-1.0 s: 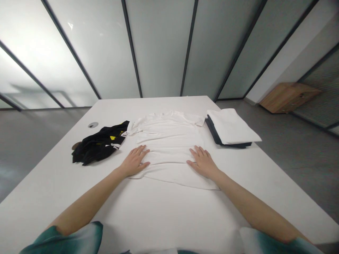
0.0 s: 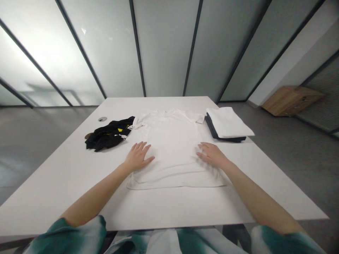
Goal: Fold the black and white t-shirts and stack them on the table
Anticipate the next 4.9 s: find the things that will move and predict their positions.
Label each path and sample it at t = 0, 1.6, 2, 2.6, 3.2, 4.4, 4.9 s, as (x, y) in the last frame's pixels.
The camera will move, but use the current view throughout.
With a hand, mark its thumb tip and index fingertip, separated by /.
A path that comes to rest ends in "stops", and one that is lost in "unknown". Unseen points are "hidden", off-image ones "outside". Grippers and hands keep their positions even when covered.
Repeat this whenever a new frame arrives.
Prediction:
white t-shirt: (173, 145) (170, 147) stops
left hand: (154, 157)/(151, 146) (149, 138)/(149, 137) (149, 139)/(149, 138) (149, 140)/(149, 138) (149, 140)/(149, 138) (126, 113)/(127, 114) (128, 116)/(129, 115)

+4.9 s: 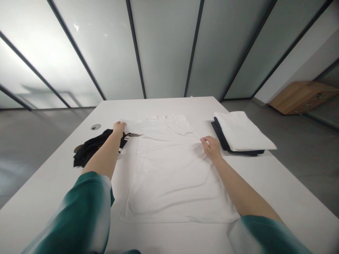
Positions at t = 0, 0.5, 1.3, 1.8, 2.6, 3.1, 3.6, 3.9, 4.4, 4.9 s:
left hand: (125, 122)/(125, 121) (124, 120)/(124, 119) (161, 123)/(163, 124) (163, 132)/(158, 126) (159, 135)/(155, 129) (157, 149)/(152, 138) (141, 154)/(141, 148) (134, 158)/(136, 154) (131, 170)/(136, 156) (127, 191)/(135, 181)
right hand: (202, 139)/(200, 143) (201, 140)/(200, 143) (199, 141)/(198, 145) (190, 147)/(190, 139) (186, 144)/(188, 137) (185, 148)/(188, 139) (208, 152)/(205, 150) (215, 161)/(212, 160) (217, 171)/(211, 161) (228, 198)/(216, 181)

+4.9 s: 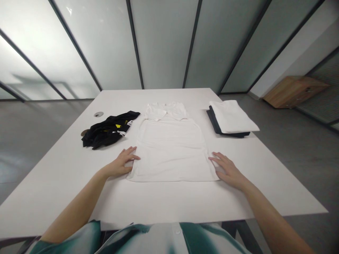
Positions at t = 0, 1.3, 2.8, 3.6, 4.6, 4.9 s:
white t-shirt: (171, 140) (169, 130) stops
left hand: (132, 168)/(138, 160) (142, 129)/(141, 129) (148, 120)/(145, 117) (150, 115)/(152, 113) (151, 126)/(146, 120) (148, 131)/(143, 126)
right hand: (217, 171)/(208, 160) (200, 127)/(198, 129) (191, 122)/(193, 117) (186, 114)/(184, 113) (183, 124)/(185, 119) (190, 135)/(193, 129)

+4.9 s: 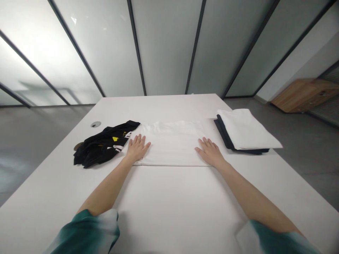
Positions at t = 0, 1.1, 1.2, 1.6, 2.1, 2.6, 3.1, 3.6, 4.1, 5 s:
white t-shirt: (172, 143) (172, 143) (172, 143) (172, 143) (172, 143) (176, 145) (182, 149) (181, 148) (170, 148) (171, 146)
right hand: (196, 149)/(198, 140) (194, 152)/(191, 147) (194, 152)/(192, 147) (194, 152)/(192, 147) (184, 166)/(178, 159) (193, 146)/(190, 144) (201, 148)/(207, 149) (201, 145)/(200, 145) (193, 142)/(190, 137) (198, 156)/(195, 150)

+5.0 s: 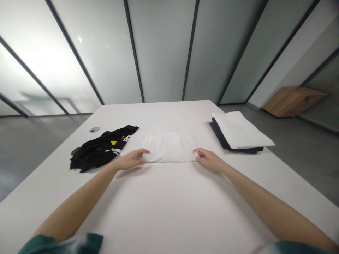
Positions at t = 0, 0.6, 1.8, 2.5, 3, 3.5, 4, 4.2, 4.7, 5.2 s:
white t-shirt: (169, 147) (171, 147) (170, 142) (170, 142) (173, 146) (171, 152) (167, 152) (169, 151) (207, 154) (235, 130)
left hand: (147, 161)/(150, 153) (151, 139)/(151, 135) (168, 146)/(160, 136) (160, 150)/(159, 147) (160, 148)/(157, 142) (150, 142)/(146, 138) stops
right hand: (196, 157)/(193, 151) (192, 141)/(190, 136) (175, 150)/(177, 140) (176, 152)/(179, 142) (174, 154)/(179, 152) (181, 146)/(186, 145) (172, 138)/(174, 136) (176, 138)/(175, 133) (211, 138)/(213, 137) (247, 109)/(248, 104)

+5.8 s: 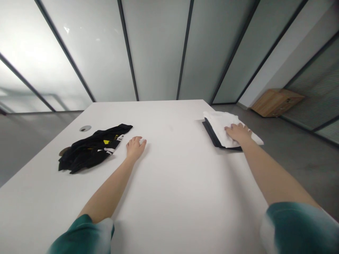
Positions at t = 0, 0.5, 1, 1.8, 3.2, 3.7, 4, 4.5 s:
black t-shirt with yellow and white print: (93, 149) (93, 149) (93, 149) (93, 149) (93, 149) (94, 148) (98, 147) (111, 143)
right hand: (225, 128)/(229, 128) (207, 134)/(212, 127) (185, 146)/(184, 140) stops

